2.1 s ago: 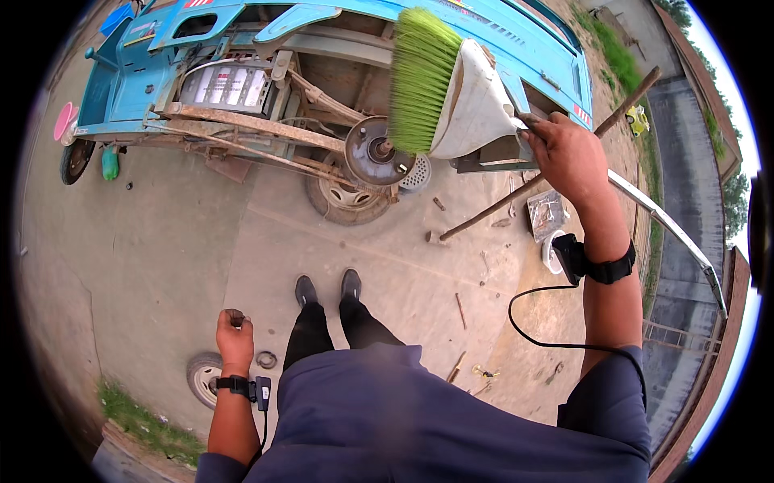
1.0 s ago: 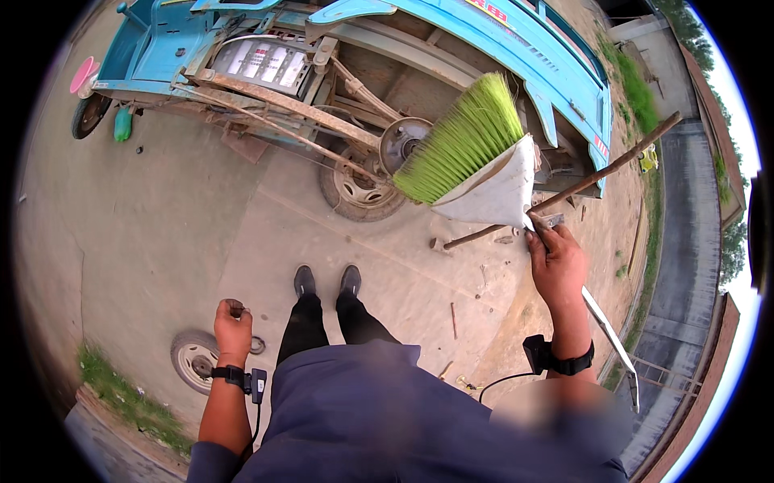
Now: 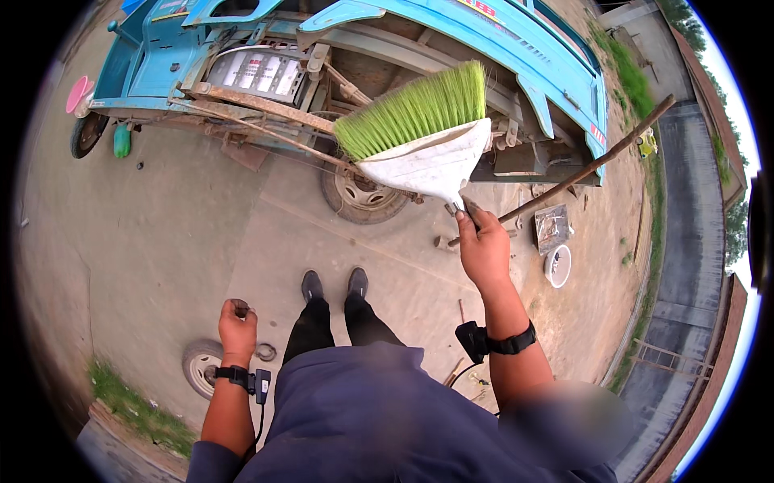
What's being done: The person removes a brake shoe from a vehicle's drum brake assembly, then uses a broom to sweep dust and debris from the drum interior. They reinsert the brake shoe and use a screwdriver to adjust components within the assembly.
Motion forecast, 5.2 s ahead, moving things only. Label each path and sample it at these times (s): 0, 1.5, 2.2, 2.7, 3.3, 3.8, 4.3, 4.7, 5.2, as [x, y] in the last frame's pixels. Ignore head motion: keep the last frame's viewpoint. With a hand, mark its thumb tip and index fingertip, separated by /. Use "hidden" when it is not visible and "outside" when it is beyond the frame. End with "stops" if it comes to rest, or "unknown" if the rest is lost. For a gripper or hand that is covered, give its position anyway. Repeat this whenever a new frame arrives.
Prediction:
green-bristled broom with white head and metal handle: [435, 167] [248, 211] [266, 225] [291, 180] [302, 147] [310, 116] [359, 100] [372, 106] [409, 132]
small thin metal pin: [242, 309] [316, 296] [518, 253] [519, 245] [512, 240] [513, 243] [509, 247] [511, 251] [514, 254]
left hand: [250, 310]/[244, 308] [317, 246]/[303, 201] [307, 250]/[276, 235] [333, 198]/[306, 186] [343, 165]/[319, 146] [344, 135]/[329, 105] [390, 117]/[382, 90] [402, 122]/[398, 97] [436, 154]/[435, 131]
right hand: [466, 217]/[469, 200] [324, 308]/[335, 294] [518, 258]/[521, 253] [520, 250]/[523, 246] [514, 245]/[517, 240] [515, 248]/[517, 244] [512, 252]/[514, 248] [513, 256]/[515, 252] [517, 259]/[521, 254]

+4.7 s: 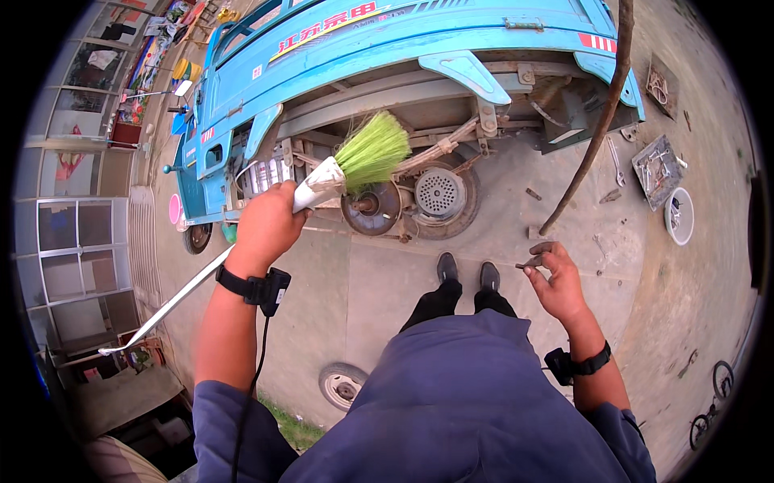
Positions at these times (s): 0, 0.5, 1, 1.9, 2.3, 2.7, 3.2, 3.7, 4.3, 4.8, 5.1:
green-bristled broom with white head and metal handle: [318, 185] [350, 190] [344, 184] [330, 262] [349, 349] [374, 346] [250, 318] [276, 282] stops
small thin metal pin: [525, 266] [529, 269] [540, 269] [542, 259] [521, 255] [473, 231] [412, 238] [433, 234] [442, 218] [416, 202] [411, 201]
left hand: [307, 211]/[292, 196] [339, 225]/[325, 208] [333, 225]/[316, 207] [338, 303]/[319, 292] [354, 373]/[340, 371] [370, 375]/[367, 376] [271, 328]/[267, 328] [343, 217]/[346, 214] [356, 205]/[364, 205] stops
right hand: [529, 270]/[530, 265] [533, 274]/[539, 267] [542, 275]/[549, 265] [546, 264]/[550, 255] [528, 259]/[529, 253] [480, 238]/[477, 229] [421, 242]/[417, 232] [439, 237]/[438, 228] [443, 222]/[443, 217] [415, 206]/[417, 204] [410, 205]/[411, 202]

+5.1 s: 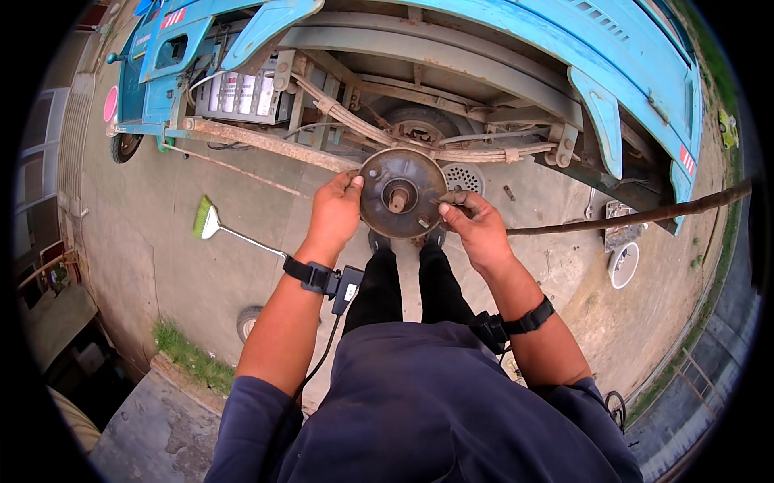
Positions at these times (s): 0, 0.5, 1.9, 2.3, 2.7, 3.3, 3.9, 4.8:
small thin metal pin: [441, 202] [433, 199] [433, 221] [393, 244] [389, 247] [391, 252] [390, 250] [392, 203]
left hand: [360, 177]/[366, 175] [355, 148]/[365, 161] [362, 206]/[361, 200] [383, 249]/[391, 236] [381, 251]/[387, 237] [381, 255]/[384, 244] [382, 256]/[384, 242] [384, 208]/[390, 194]
right hand: [442, 208]/[440, 202] [435, 204]/[433, 200] [438, 231]/[443, 215] [404, 258]/[409, 241] [401, 261]/[408, 245] [401, 267]/[406, 249] [402, 263]/[405, 248] [419, 245]/[426, 227]

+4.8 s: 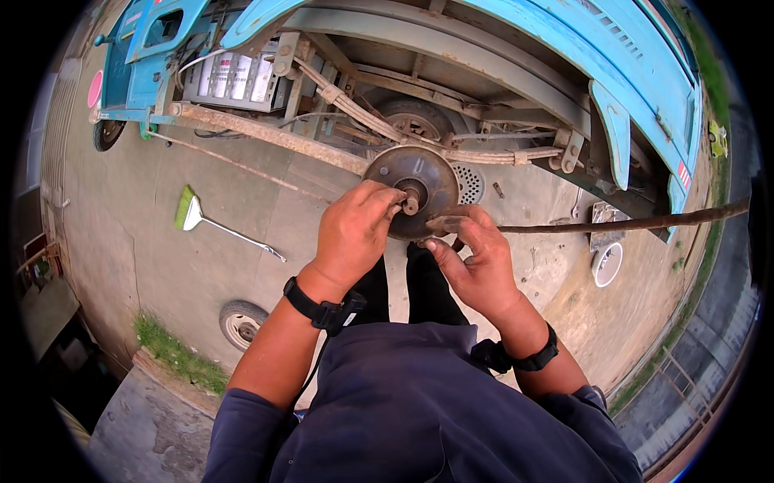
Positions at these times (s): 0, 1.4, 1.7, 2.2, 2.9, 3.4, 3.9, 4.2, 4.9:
right hand: [429, 248]/[437, 230] [435, 238]/[440, 220] [436, 236]/[440, 217] [437, 233]/[441, 215] [442, 227]/[445, 213] [441, 226]/[449, 208] [451, 219]/[452, 203] [449, 219]/[451, 203] [460, 215]/[466, 203]

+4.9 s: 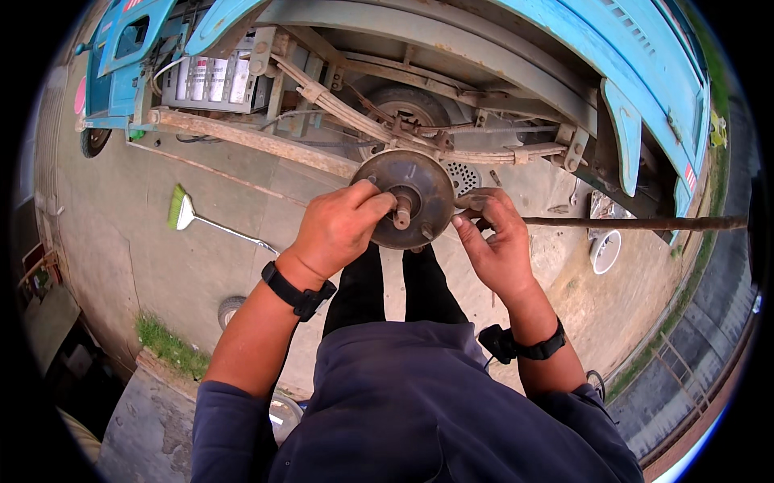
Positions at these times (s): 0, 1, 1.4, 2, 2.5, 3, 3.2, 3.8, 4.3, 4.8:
small thin metal pin: [394, 205] [304, 260] [308, 271] [314, 280] [315, 293] [359, 340] [377, 365] [355, 406] [347, 441] [397, 449]
left hand: [374, 211]/[391, 201] [296, 259]/[301, 253] [301, 269]/[306, 263] [310, 277]/[317, 274] [314, 291]/[318, 289] [358, 342]/[361, 339] [374, 363]/[379, 361] [357, 400]/[361, 392] [418, 408]/[420, 401] [479, 387]/[481, 378]
right hand: [456, 222]/[462, 208] [455, 233]/[463, 213] [456, 252]/[463, 234] [407, 292]/[408, 274] [379, 308]/[380, 291] [373, 353]/[356, 338] [389, 372]/[370, 363] [361, 405]/[350, 407] [350, 439]/[348, 441] [396, 448]/[397, 450]

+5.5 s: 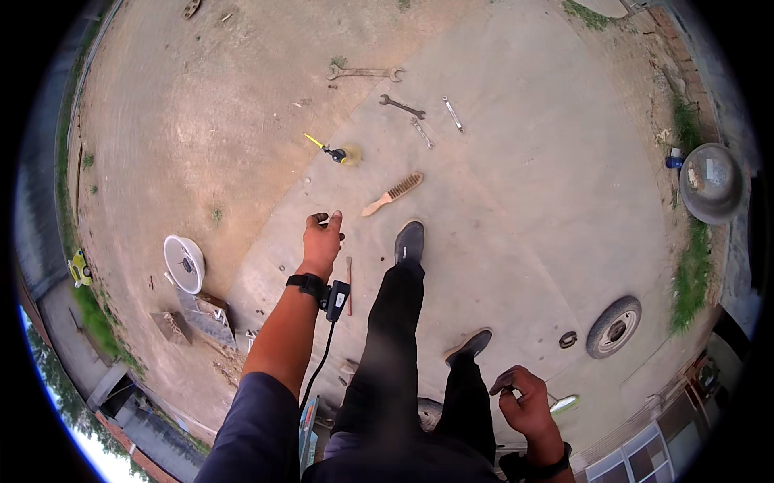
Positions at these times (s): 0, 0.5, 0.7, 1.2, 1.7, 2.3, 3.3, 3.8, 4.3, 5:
small thin metal pin: [501, 390] [478, 347] [494, 332] hidden hidden hidden hidden hidden hidden hidden
oil can with yellow spout: [342, 155] [342, 152] [338, 156] [339, 287] [375, 468] outside outside stops
left hand: [339, 213]/[328, 218] [343, 150]/[342, 160] [333, 158]/[333, 164] [340, 312]/[318, 302] outside outside outside outside stops
right hand: [504, 392]/[499, 388] [487, 348]/[479, 342] [492, 338]/[482, 332] [411, 333]/[391, 284] [402, 478]/[364, 468] outside outside outside stops

